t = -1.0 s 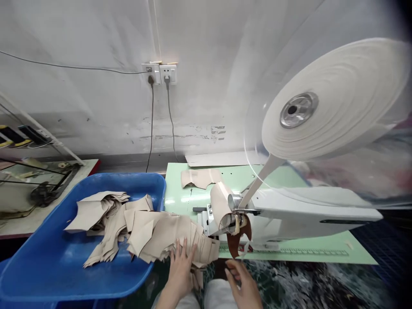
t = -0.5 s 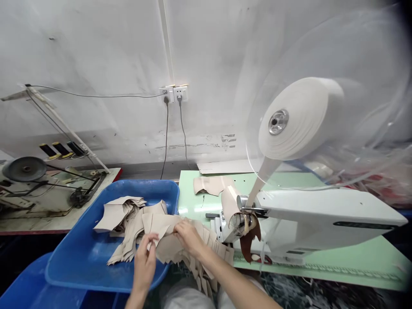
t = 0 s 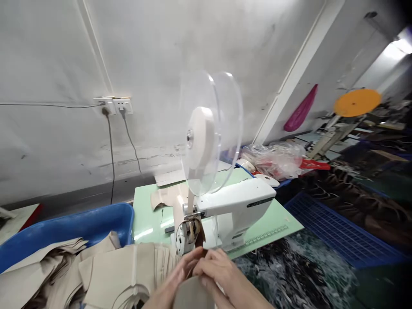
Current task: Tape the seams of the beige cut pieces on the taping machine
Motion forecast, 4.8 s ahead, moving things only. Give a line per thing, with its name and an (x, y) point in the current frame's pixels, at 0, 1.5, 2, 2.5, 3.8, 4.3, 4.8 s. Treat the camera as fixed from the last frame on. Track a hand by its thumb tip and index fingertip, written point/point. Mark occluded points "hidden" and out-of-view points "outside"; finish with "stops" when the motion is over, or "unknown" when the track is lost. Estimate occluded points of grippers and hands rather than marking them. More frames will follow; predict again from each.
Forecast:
beige cut piece: (180, 209) (180, 209) (170, 181) (168, 171) (168, 189) (162, 191) (162, 191)
beige cut piece: (193, 293) hidden (181, 207) stops
right hand: (201, 274)/(196, 284) (249, 222)/(236, 222) unknown

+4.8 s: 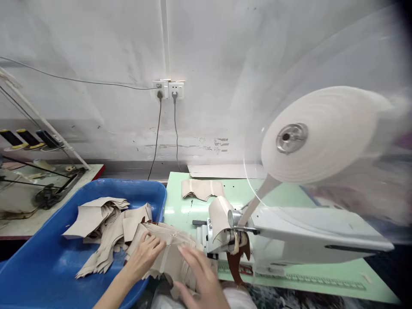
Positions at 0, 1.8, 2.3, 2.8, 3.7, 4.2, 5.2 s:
beige cut piece: (220, 215) (220, 215) (213, 182) (216, 173) (193, 175) (208, 186) (206, 189)
beige cut piece: (164, 251) (216, 226) (221, 213) stops
left hand: (156, 244)/(165, 248) (216, 210)/(212, 217) (216, 183)/(214, 179) (223, 169)/(214, 163) (183, 166)/(187, 171) (188, 179)/(188, 180) (148, 262)/(157, 245)
right hand: (176, 281)/(177, 247) (286, 240)/(267, 229) unknown

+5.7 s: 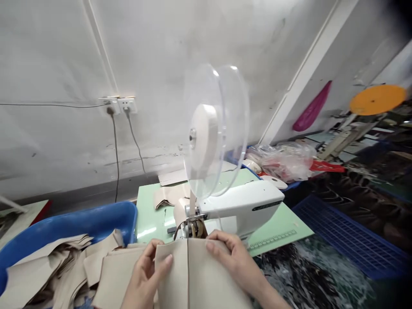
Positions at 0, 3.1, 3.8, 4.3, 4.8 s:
beige cut piece: (181, 210) (163, 172) (174, 191) (167, 193) (167, 193)
beige cut piece: (191, 275) (183, 209) stops
left hand: (169, 253)/(167, 250) (155, 166)/(156, 170) (158, 192)/(156, 192) (106, 247)/(110, 242) (103, 273)/(110, 276)
right hand: (206, 244)/(206, 252) (180, 179)/(179, 178) (192, 180)/(192, 179) unknown

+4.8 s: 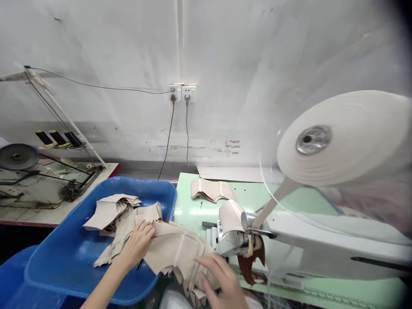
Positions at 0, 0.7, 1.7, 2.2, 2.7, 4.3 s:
beige cut piece: (232, 216) (232, 216) (232, 216) (232, 216) (229, 183) (214, 190)
beige cut piece: (171, 249) (247, 281) (228, 234) (231, 222) (238, 213) (238, 213)
left hand: (152, 235)/(155, 239) (239, 239)/(225, 251) (209, 208)/(209, 228) (230, 201)/(232, 213) (235, 186)/(233, 186) (197, 188)/(198, 192)
right hand: (205, 274)/(196, 259) (273, 251)/(267, 259) (328, 264)/(306, 249) unknown

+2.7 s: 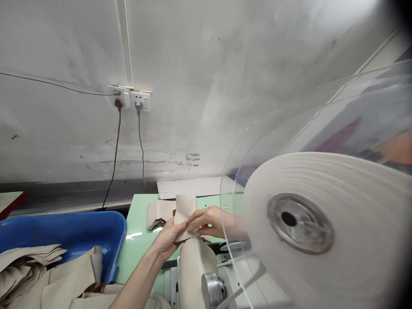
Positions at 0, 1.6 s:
beige cut piece: (185, 217) (169, 226)
left hand: (193, 219)/(191, 215) (145, 231)/(148, 231)
right hand: (195, 233)/(190, 232) (206, 211)/(210, 213)

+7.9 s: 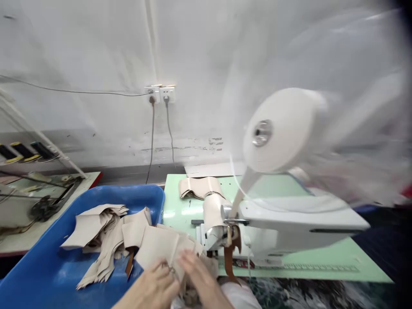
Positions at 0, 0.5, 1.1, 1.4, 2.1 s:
beige cut piece: (166, 251) (234, 270) (261, 308) outside hidden
left hand: (166, 284)/(172, 292) (222, 230)/(214, 243) (194, 267)/(199, 256) (192, 269)/(197, 256) (226, 243)/(217, 254)
right hand: outside/(172, 284) (245, 237)/(244, 245) (301, 293)/(289, 294) outside (244, 248)/(248, 257)

